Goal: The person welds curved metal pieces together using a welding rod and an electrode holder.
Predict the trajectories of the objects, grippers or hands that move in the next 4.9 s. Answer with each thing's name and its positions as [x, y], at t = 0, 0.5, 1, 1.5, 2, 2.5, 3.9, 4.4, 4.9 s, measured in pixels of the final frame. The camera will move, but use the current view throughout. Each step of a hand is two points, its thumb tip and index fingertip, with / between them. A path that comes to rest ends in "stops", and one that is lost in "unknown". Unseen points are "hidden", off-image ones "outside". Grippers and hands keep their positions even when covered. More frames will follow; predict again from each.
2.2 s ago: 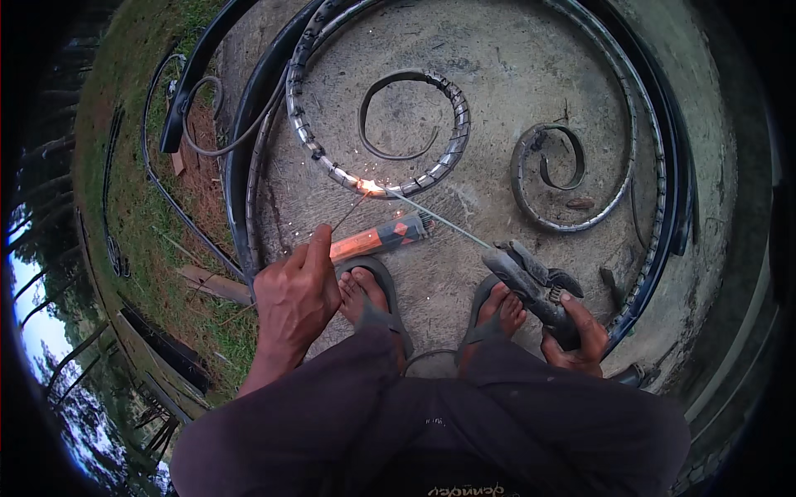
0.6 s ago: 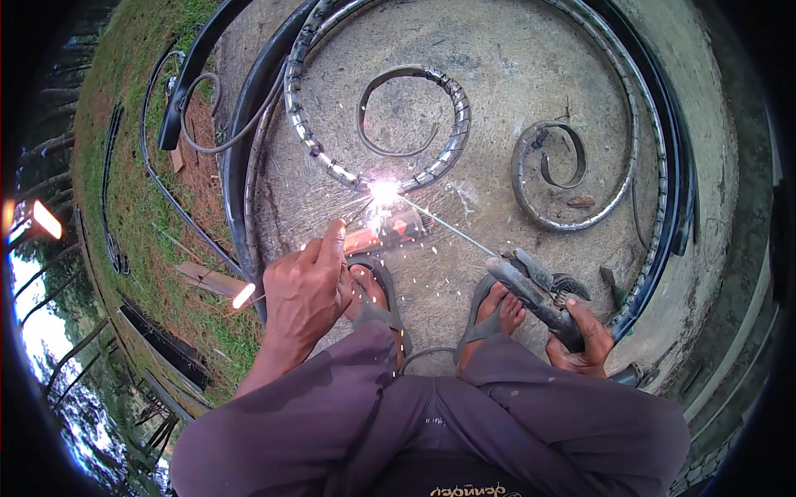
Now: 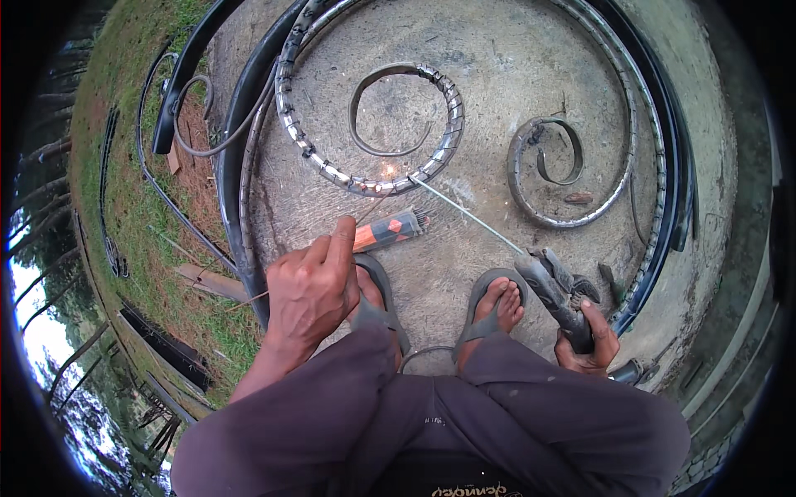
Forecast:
thin brown filler rod: [358, 220] [356, 220] [348, 221] [368, 214] [370, 212] [376, 211] [365, 193] [389, 188] [377, 204]
left hand: [338, 257]/[350, 220] [338, 256]/[348, 220] [337, 264]/[344, 220] [346, 253]/[357, 215] [353, 254]/[357, 208] [355, 261]/[359, 208] [325, 237]/[338, 197] [360, 231]/[374, 193] [361, 257]/[370, 203]

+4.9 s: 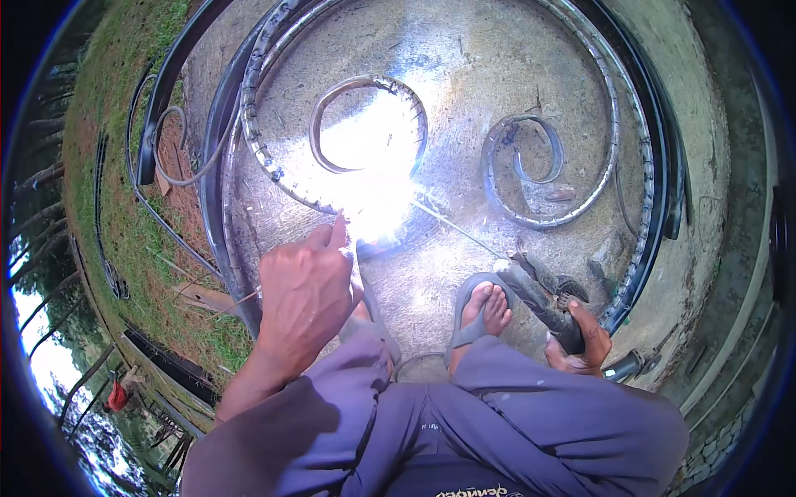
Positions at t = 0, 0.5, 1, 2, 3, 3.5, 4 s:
black electrode holder with clamped electrode: [544, 302] [553, 289] [549, 289] [574, 279] [541, 229] [538, 222] [525, 227]
thin brown filler rod: [348, 220] [350, 205] [374, 190] [342, 177] [339, 108] [378, 90] [374, 98]
left hand: [336, 273]/[341, 220] [332, 249]/[338, 203] [354, 227]/[353, 208] [316, 214]/[324, 188] [312, 139]/[315, 126] [351, 117]/[344, 117] [348, 134]/[345, 133]
right hand: [557, 335]/[573, 301] [557, 329]/[582, 296] [557, 329]/[580, 296] [568, 322]/[596, 289] [547, 282]/[580, 244] [544, 279]/[576, 240] [535, 281]/[563, 241]

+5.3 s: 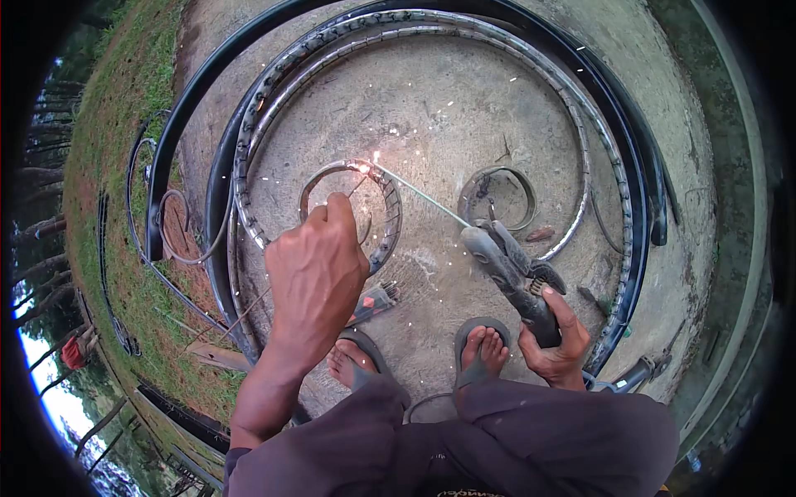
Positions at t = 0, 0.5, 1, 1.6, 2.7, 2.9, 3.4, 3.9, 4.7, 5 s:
black electrode holder with clamped electrode: [514, 278] [516, 278] [511, 278] [505, 278] [508, 272] [504, 272] [504, 275] [524, 259] [505, 272] [504, 272]
thin brown filler rod: [351, 193] [354, 185] [356, 188] [355, 188] [349, 183] [351, 182] [352, 183] [305, 236] [319, 237] [316, 241]
left hand: [336, 228]/[334, 225] [339, 206]/[334, 210] [344, 208]/[337, 213] [337, 223]/[336, 221] [335, 208]/[330, 212] [334, 213]/[332, 216] [340, 211]/[334, 214] [281, 273]/[286, 250] [294, 284]/[303, 238] [290, 284]/[300, 251]

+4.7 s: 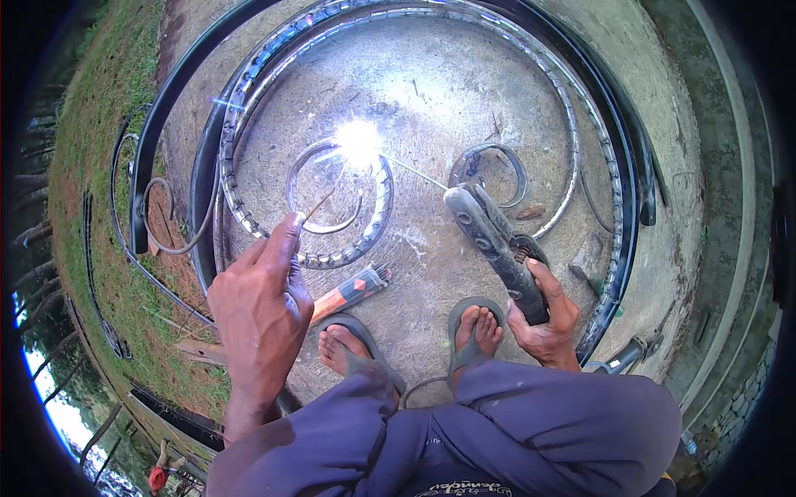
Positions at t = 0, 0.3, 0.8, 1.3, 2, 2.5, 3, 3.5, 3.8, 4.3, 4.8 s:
black electrode holder with clamped electrode: [500, 248] [498, 248] [512, 256] [510, 257] [503, 258] [510, 262] [509, 262] [508, 263] [505, 262] [513, 264] [512, 263]
thin brown filler rod: [311, 212] [308, 216] [318, 216] [323, 211] [317, 220] [321, 228] [325, 206] [334, 206] [317, 216] [312, 222] [319, 213]
left hand: [285, 263]/[295, 213] [281, 263]/[292, 227] [290, 251]/[300, 224] [295, 242]/[302, 219] [290, 269]/[302, 226] [300, 259]/[310, 235] [300, 234]/[305, 215] [303, 241]/[310, 219] [295, 256]/[305, 213] [293, 251]/[300, 231] [296, 242]/[300, 223]
right hand: [515, 303]/[534, 261] [515, 304]/[534, 261] [524, 306]/[547, 266] [522, 305]/[544, 266] [517, 310]/[536, 270] [526, 313]/[548, 274] [524, 311]/[545, 273] [520, 312]/[541, 272] [519, 316]/[540, 274] [524, 313]/[548, 276] [525, 313]/[548, 275]

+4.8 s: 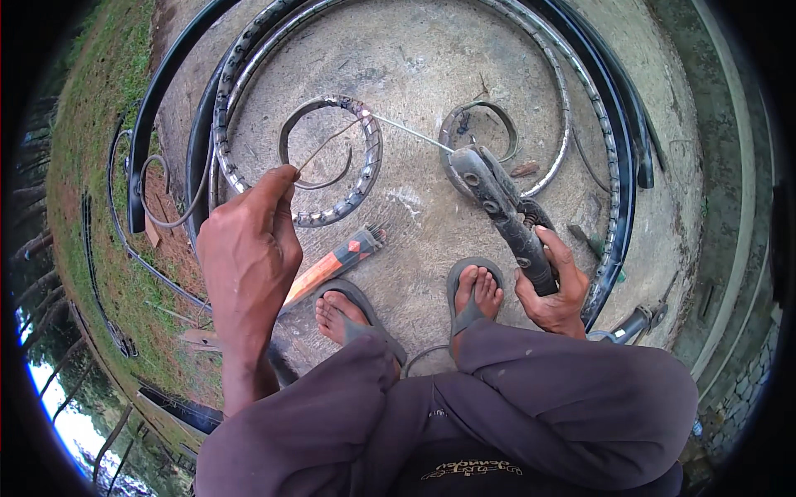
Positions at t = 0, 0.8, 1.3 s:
thin brown filler rod: [307, 162] [315, 164] [325, 165]

